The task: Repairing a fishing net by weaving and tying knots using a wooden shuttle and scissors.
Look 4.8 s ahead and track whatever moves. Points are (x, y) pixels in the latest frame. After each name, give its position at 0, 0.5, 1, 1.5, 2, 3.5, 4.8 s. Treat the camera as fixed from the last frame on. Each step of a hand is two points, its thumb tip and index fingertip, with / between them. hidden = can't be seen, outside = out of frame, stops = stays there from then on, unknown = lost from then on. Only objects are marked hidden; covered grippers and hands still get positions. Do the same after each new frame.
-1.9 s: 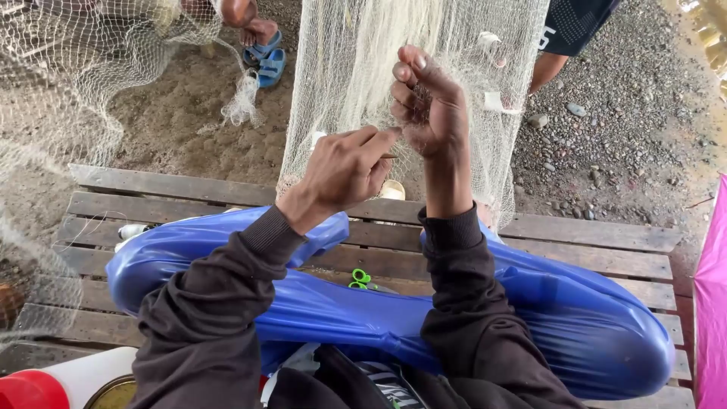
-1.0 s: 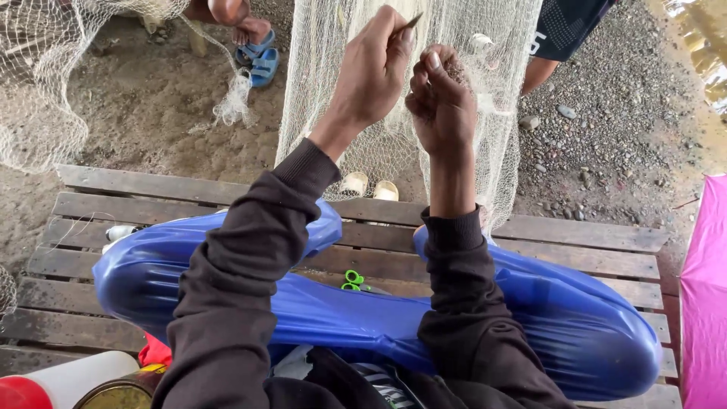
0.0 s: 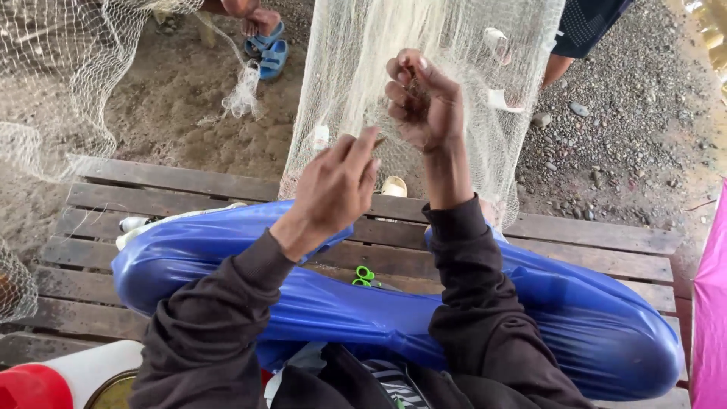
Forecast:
wooden netting shuttle: (375, 143) (378, 150) (385, 103) (392, 50) (424, 41) (419, 39) (425, 77)
white fishing net: (415, 91) (404, 93) (415, 90) (425, 88) (427, 87) (431, 93) (440, 88)
left hand: (375, 160)/(375, 128) (374, 169)/(376, 134) (362, 118)/(369, 113) (416, 39)/(419, 43) (418, 41)/(418, 48) (448, 36)/(419, 42) (449, 106)/(446, 65)
right hand: (416, 64)/(408, 68) (431, 65)/(429, 69) (452, 53)/(450, 57) (457, 46)/(451, 49) (450, 49)/(444, 51) (453, 46)/(450, 57) (450, 55)/(453, 58)

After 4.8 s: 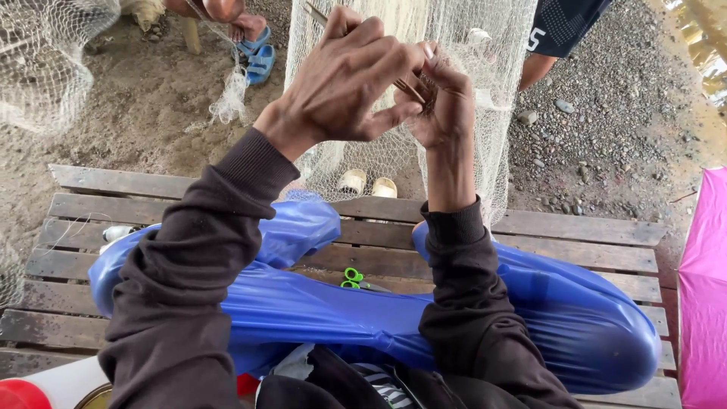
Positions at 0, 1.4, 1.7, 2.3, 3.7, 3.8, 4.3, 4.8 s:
wooden netting shuttle: (392, 77) hidden (344, 75) (366, 57) (344, 23) (338, 33) (321, 39) (345, 35)
white fishing net: (411, 89) (390, 92) (394, 89) (402, 87) (408, 94) stops
left hand: (417, 106)/(412, 65) (363, 159)/(373, 129) (343, 80)/(358, 80) (378, 54)/(376, 64) (414, 46)/(396, 41) (407, 46)/(390, 52) (403, 56)/(393, 59) (431, 101)/(427, 80)
right hand: (419, 55)/(423, 58) (406, 70)/(409, 78) (420, 58)/(426, 61) (417, 61)/(414, 61) (421, 49)/(417, 46) (423, 47)/(417, 44) (418, 47)/(409, 42) (417, 72)/(420, 60)

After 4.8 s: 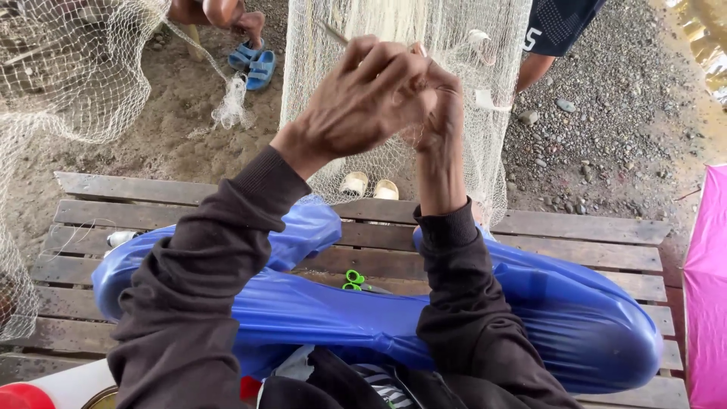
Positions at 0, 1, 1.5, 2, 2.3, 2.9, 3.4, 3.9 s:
wooden netting shuttle: (341, 39) hidden hidden (312, 135) (323, 131) (326, 136) (326, 133) (391, 46)
white fishing net: (409, 93) (387, 94) (392, 91) (389, 95) (390, 95) (395, 101) (400, 98) (399, 93)
left hand: (427, 101)/(423, 81) (372, 174)/(376, 153) (303, 117)/(319, 92) (299, 145)/(313, 137) (320, 143)/(335, 143) (329, 141)/(320, 149) (329, 141)/(336, 135) (376, 43)/(381, 48)
right hand: (413, 73)/(416, 61) (404, 81)/(402, 83) (436, 56)/(436, 58) (445, 49)/(438, 56) (457, 50)/(450, 54) (447, 58)/(445, 64) (455, 54)/(449, 60) (428, 57)/(421, 60)

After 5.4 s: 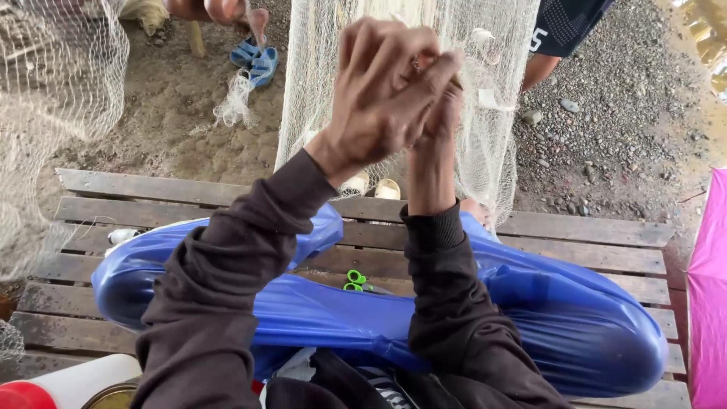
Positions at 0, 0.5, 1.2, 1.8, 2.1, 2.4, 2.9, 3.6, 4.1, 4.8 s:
wooden netting shuttle: hidden (430, 103) (390, 48) (369, 53) (349, 40) (323, 24) (251, 99) (357, 255) (352, 71) (415, 45)
left hand: (457, 68)/(453, 55) (437, 146)/(458, 141) (374, 36)/(369, 44) outside/(354, 21) unknown
right hand: (426, 52)/(414, 41) (432, 42)/(411, 48) (424, 44)/(411, 50) (427, 50)/(425, 57) (431, 52)/(430, 55) (436, 52)/(436, 56) (438, 58)/(440, 59) (437, 87)/(432, 86) (435, 57)/(432, 59) (431, 57)/(424, 59)

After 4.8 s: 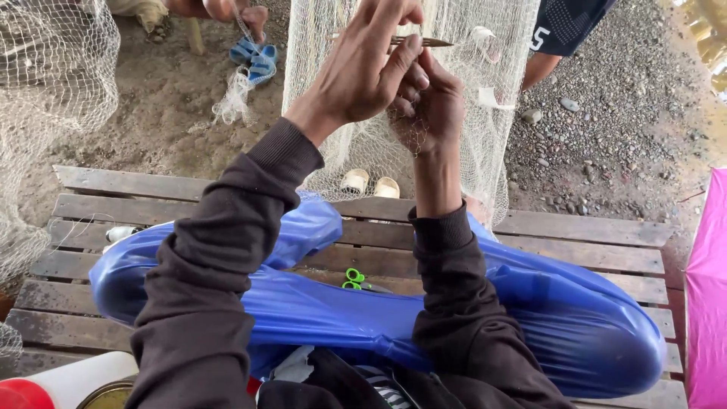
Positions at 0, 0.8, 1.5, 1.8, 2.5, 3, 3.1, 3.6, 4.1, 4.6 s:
wooden netting shuttle: (407, 41) (335, 45) (391, 129) (382, 133) (277, 179) (298, 238) (332, 237) (388, 246) (388, 252) (381, 256)
white fishing net: (407, 91) (408, 92) (403, 89) (400, 88) (401, 93) (399, 92) (395, 91) (380, 89) (387, 94) (390, 93)
left hand: (416, 38)/(416, 36) (375, 59)/(369, 58) (431, 144)/(426, 142) (420, 154)/(416, 128) (318, 178)/(349, 181) (324, 235)/(350, 237) (363, 254)/(389, 249) (418, 245)/(434, 232) (416, 248)/(436, 234) (410, 255)/(429, 239)
right hand: (424, 53)/(417, 55) (426, 45)/(418, 49) (431, 52)/(413, 51) (436, 46)/(428, 49) (441, 51)/(443, 55) (441, 50)/(439, 57) (436, 52)/(430, 60) (382, 62)/(392, 52) (400, 61)/(402, 54) (413, 79)/(419, 76)

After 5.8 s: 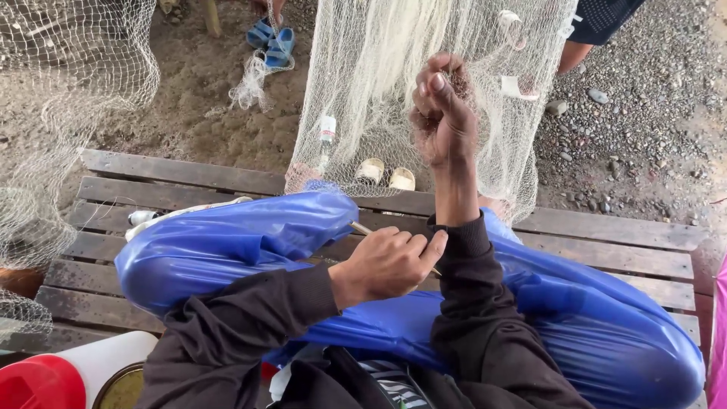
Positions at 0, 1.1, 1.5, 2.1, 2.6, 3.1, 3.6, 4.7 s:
left hand: (423, 253)/(441, 231) (424, 252)/(440, 231) (421, 251)/(441, 232) (425, 253)/(448, 236) (429, 263)/(455, 245) (448, 277)/(459, 236) (370, 252)/(372, 259) (363, 260)/(368, 264)
right hand: (429, 82)/(436, 67) (442, 78)/(445, 71) (461, 70)/(464, 69) (435, 74)/(439, 73) (441, 86)/(428, 78) (486, 70)/(432, 74) (503, 54)/(457, 66) (486, 56)/(449, 67)

